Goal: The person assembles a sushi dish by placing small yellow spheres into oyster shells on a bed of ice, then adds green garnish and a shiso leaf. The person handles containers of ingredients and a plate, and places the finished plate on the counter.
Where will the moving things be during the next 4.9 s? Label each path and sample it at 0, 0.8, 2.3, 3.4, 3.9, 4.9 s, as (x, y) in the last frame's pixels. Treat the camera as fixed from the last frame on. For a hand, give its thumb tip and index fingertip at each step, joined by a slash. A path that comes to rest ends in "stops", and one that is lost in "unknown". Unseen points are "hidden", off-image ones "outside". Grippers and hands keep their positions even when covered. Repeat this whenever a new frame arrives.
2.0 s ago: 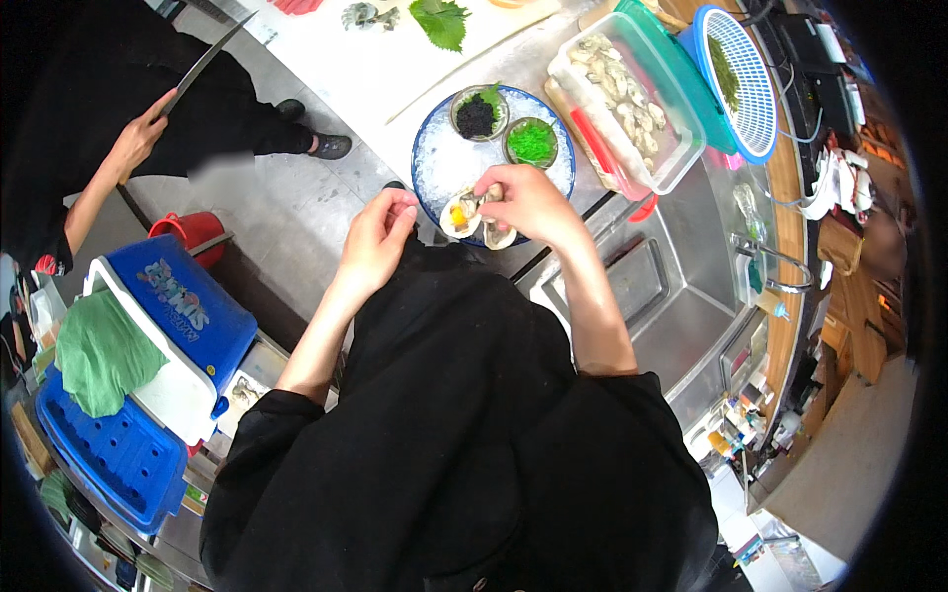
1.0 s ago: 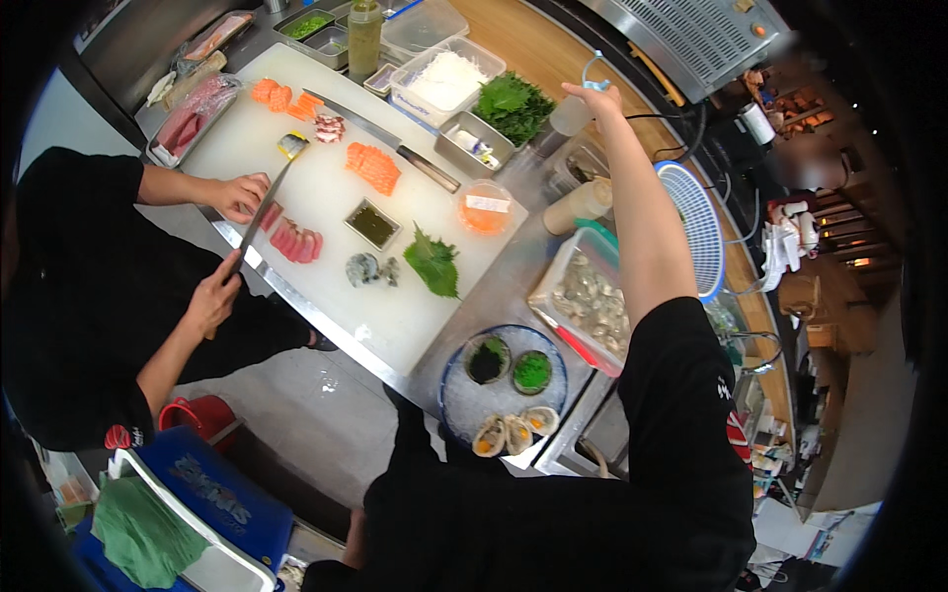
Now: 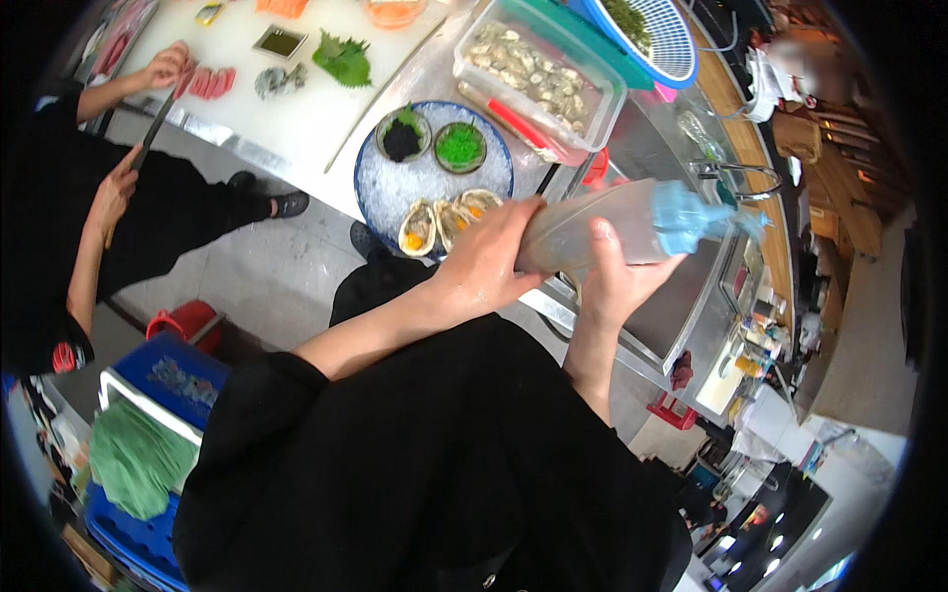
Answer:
squeeze bottle with blue cap: (615, 226) (615, 222) outside outside stops
left hand: (542, 271)/(537, 201) (365, 414)/(362, 418) (292, 304)/(299, 293) outside outside unknown
right hand: (589, 219)/(671, 190) (560, 223)/(539, 190) outside (371, 174)/(369, 166) (393, 179)/(394, 175) (474, 118)/(497, 93)

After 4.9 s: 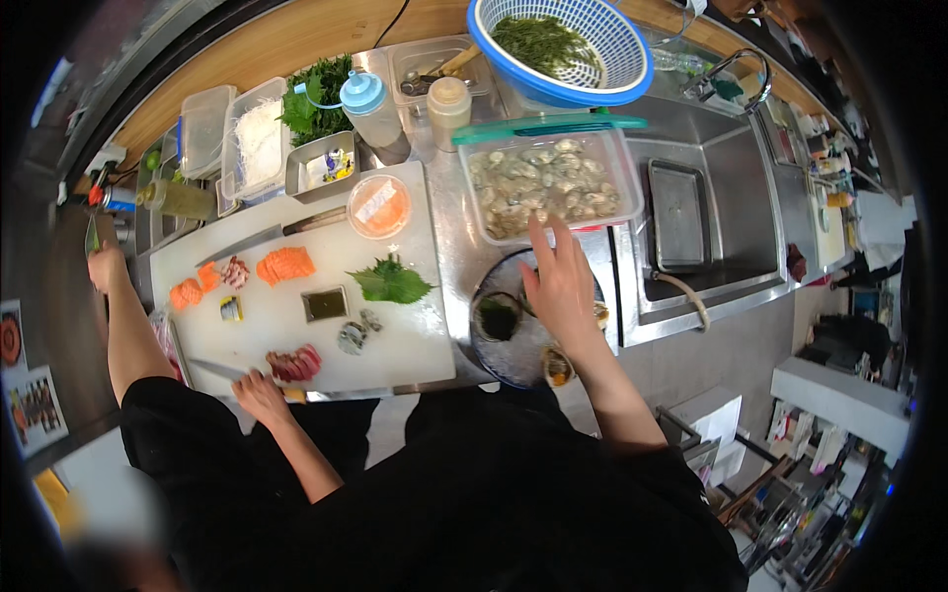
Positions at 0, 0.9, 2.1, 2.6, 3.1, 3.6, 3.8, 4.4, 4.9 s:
metal tin of chopped scallions: (98, 234) (429, 243) (448, 193) stops
left hand: (106, 243)/(99, 253) (458, 237)/(448, 241) (410, 402)/(411, 391) (425, 383)/(426, 372) (483, 384)/(480, 373) (487, 398)/(483, 386) (480, 398)/(478, 386) (468, 388)/(465, 375) (468, 419)/(461, 415)
right hand: (531, 262)/(533, 232) (548, 215)/(555, 211) (453, 170)/(456, 170) (526, 277)/(528, 269) (555, 360)/(552, 354) (590, 341)/(588, 336) (614, 326)/(613, 319) (600, 357)/(599, 351) (689, 227)/(694, 220)

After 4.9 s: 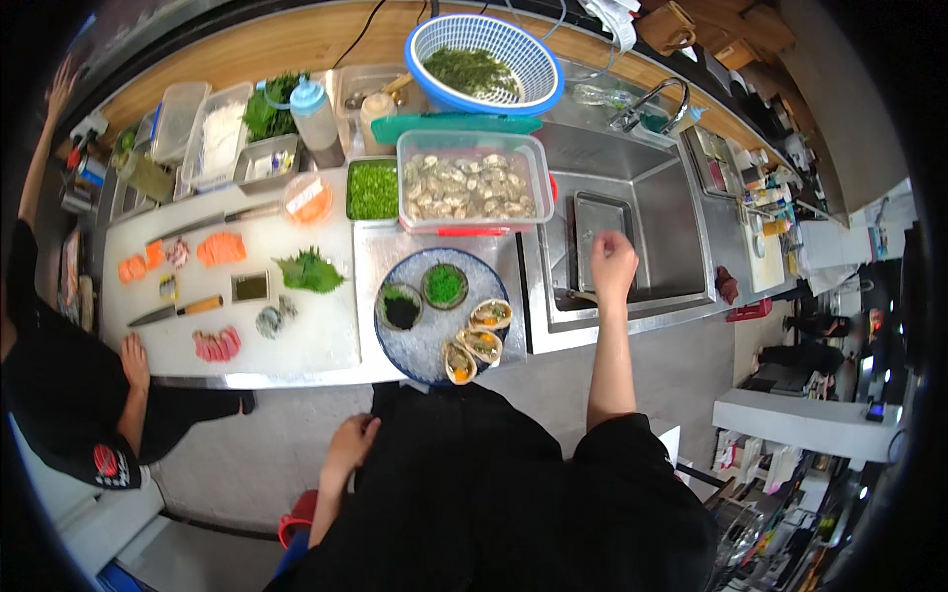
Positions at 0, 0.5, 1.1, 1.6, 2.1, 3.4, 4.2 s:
sprig of green sea grapes: hidden hidden (549, 180) (496, 356) (472, 352) hidden hidden
sprig of green sea grapes: hidden hidden hidden hidden hidden (501, 43) (529, 367)
left hand: (378, 422)/(372, 420) (409, 449)/(403, 448) (539, 217)/(514, 179) (493, 362)/(491, 352) (460, 379)/(463, 371) (455, 371)/(451, 361) (517, 379)/(512, 376)
right hand: (595, 235)/(601, 230) (488, 86)/(492, 84) (577, 164)/(573, 159) (505, 360)/(498, 351) (483, 339)/(485, 323) (502, 39)/(501, 43) (518, 371)/(512, 365)

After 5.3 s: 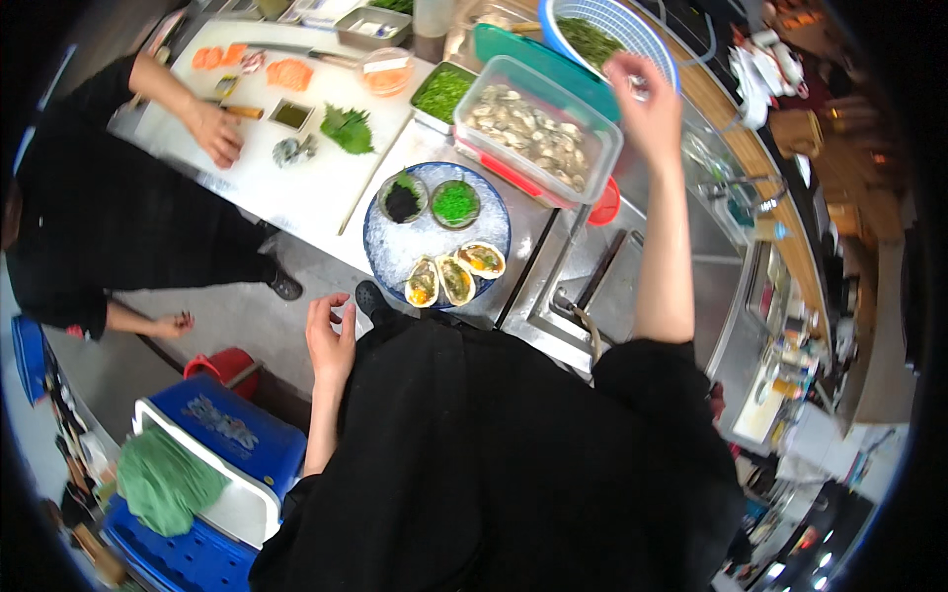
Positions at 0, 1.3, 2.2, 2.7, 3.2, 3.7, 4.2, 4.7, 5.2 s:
teal plastic lid: (551, 70) (545, 131) stops
left hand: (350, 307)/(344, 298) (361, 308)/(356, 294) (376, 281)/(369, 278) (325, 401)/(322, 405) (309, 296)/(311, 287) (294, 286)/(297, 293) (275, 318)/(276, 320) (271, 318)/(272, 316) (265, 303)/(266, 297)
right hand: (603, 71)/(613, 56) (530, 176)/(537, 165) (533, 281)/(530, 271) (515, 240)/(520, 233) (424, 225)/(426, 214) (388, 24)/(388, 25) (388, 1)/(394, 4) outside outside

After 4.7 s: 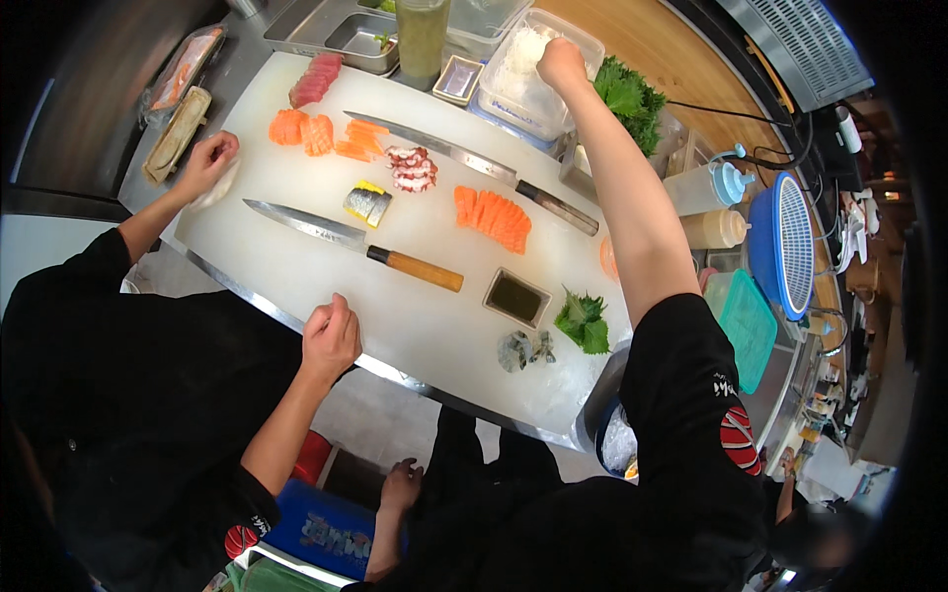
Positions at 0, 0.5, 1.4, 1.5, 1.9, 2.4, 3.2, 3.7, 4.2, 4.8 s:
clump of shredded white daikon: (530, 53) (552, 58) (615, 437) (614, 431) (621, 435) (621, 435) (621, 435) hidden hidden hidden
green shiso leaf: (584, 323) (584, 323) (584, 323) (584, 323) (584, 323) (582, 317) (626, 464) (643, 441) stops
left hand: (421, 469)/(414, 461) (414, 458)/(407, 447) (603, 440)/(618, 419) (602, 434)/(612, 418) (592, 439)/(597, 429) (556, 377)/(557, 370) (607, 460)/(609, 447) (586, 456)/(588, 454) (547, 440)/(537, 421) (591, 446)/(584, 419)
right hand: (548, 56)/(546, 57) (562, 50)/(556, 48) (619, 437)/(621, 428) (617, 439)/(620, 432) (677, 443)/(684, 437) (576, 337)/(588, 333) (622, 467)/(631, 463) (611, 451)/(617, 448) (516, 337)/(521, 312) (619, 383)/(617, 380)

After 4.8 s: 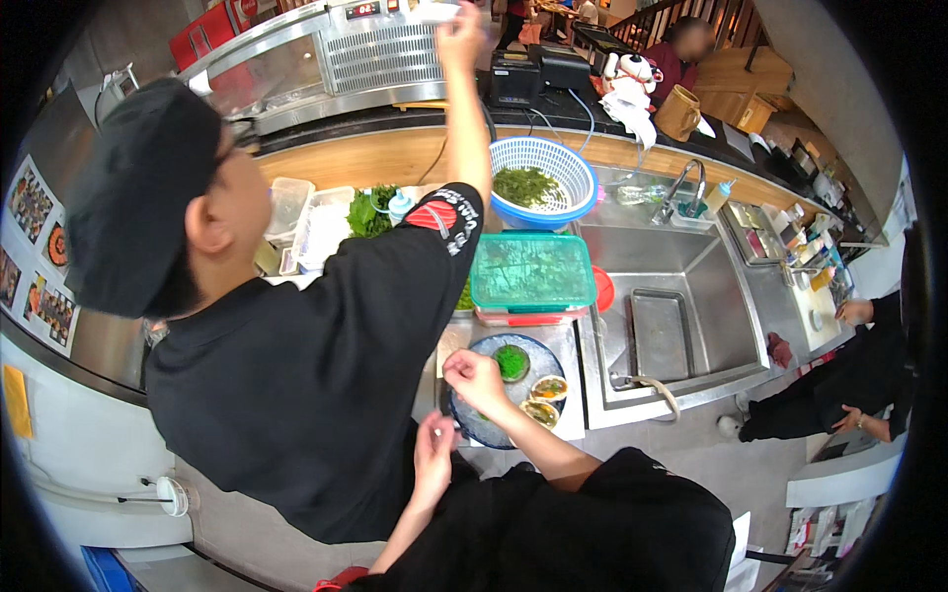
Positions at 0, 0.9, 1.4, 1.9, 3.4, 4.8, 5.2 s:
grey raw shrimp: hidden (517, 469) (521, 446) (500, 438) (512, 402) (500, 402) (497, 399)
left hand: (448, 427)/(443, 414) (521, 455)/(519, 454) (513, 449)/(518, 441) (495, 433)/(493, 424) (495, 405)/(495, 397) (493, 408)/(486, 401) (358, 395)/(351, 383)
right hand: (441, 372)/(442, 371) (526, 471)/(528, 457) (521, 459)/(524, 447) (503, 449)/(504, 438) (519, 410)/(527, 407) (510, 413)/(515, 407) (405, 407)/(406, 398)

